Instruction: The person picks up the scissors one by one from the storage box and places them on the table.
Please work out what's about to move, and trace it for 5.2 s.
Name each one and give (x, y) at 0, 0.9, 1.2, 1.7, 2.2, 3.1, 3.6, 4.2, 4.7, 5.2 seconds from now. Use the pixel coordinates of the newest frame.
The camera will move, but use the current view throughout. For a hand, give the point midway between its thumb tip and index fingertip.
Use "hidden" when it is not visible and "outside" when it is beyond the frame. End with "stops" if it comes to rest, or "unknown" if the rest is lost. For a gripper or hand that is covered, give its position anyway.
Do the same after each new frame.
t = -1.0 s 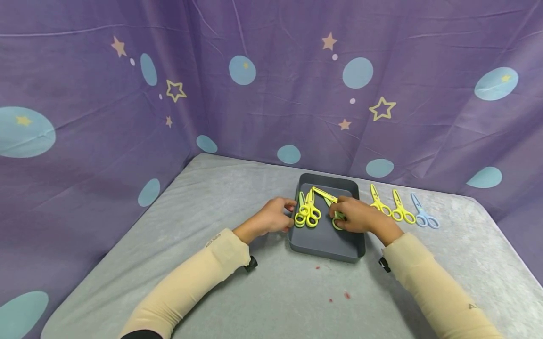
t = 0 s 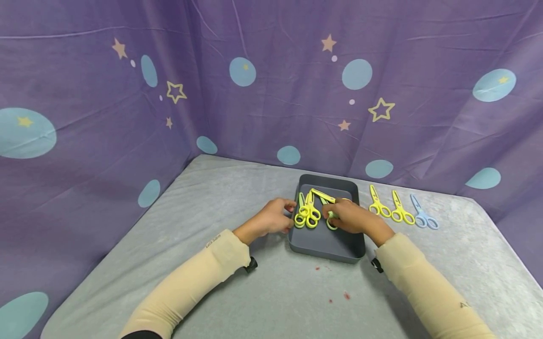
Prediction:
green plastic scissors: (328, 212) (328, 211) (327, 207) (326, 200) (328, 196) (349, 188) (368, 187) (393, 191) (413, 195) (429, 198)
right hand: (321, 221) (323, 219) (320, 216) (320, 211) (323, 208) (342, 202) (360, 201) (382, 203) (402, 209) (418, 211)

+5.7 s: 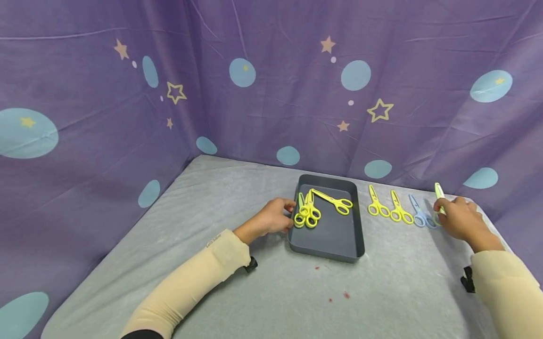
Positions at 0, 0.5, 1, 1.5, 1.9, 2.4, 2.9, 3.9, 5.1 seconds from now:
green plastic scissors: (442, 202) (445, 206) (443, 210) (442, 213) (442, 214) (442, 215) (443, 216) stops

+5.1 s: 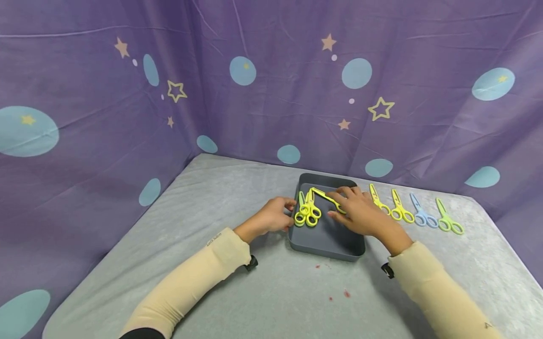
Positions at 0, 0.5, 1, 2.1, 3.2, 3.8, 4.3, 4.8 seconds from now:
yellow plastic scissors: (310, 206) (310, 206) (309, 206) (318, 204) (322, 201) stops
yellow plastic scissors: (307, 213) (307, 213) (307, 213) (307, 213) (320, 216) stops
right hand: (320, 206) (305, 215) (298, 222) (308, 220) (314, 229) stops

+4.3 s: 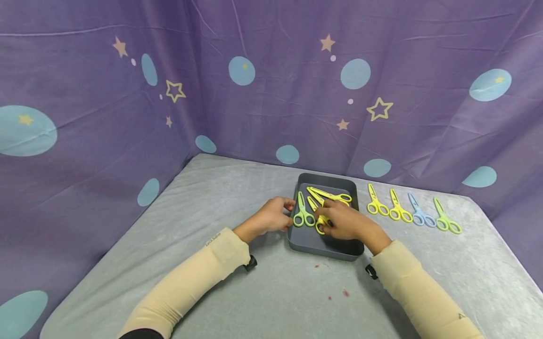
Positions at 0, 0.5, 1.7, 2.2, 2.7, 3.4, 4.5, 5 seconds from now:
yellow plastic scissors: (320, 216) (319, 216) (321, 216) (323, 212) (327, 206) (336, 203) (376, 206) (384, 214)
right hand: (311, 224) (312, 226) (315, 225) (318, 219) (323, 216) (330, 216) (367, 220) (372, 226)

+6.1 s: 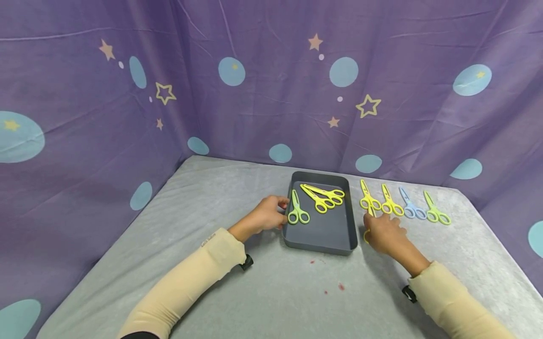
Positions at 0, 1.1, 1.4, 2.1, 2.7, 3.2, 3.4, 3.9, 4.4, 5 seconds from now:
right hand: (363, 234) (364, 232) (362, 221) (348, 202) (329, 196) (317, 197) (314, 197) (310, 200) (309, 203) (305, 209)

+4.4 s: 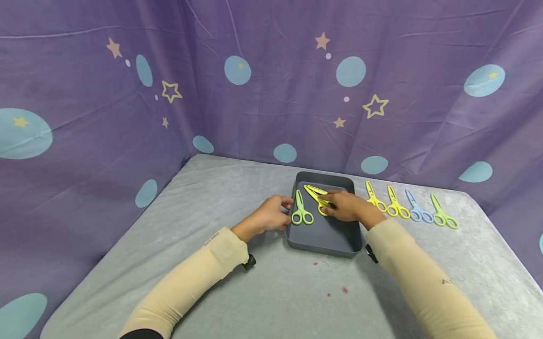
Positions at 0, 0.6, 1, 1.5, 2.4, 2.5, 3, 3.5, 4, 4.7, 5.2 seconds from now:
right hand: (313, 204) (309, 210) (309, 209) (307, 212) (306, 213) (306, 213) (309, 214) stops

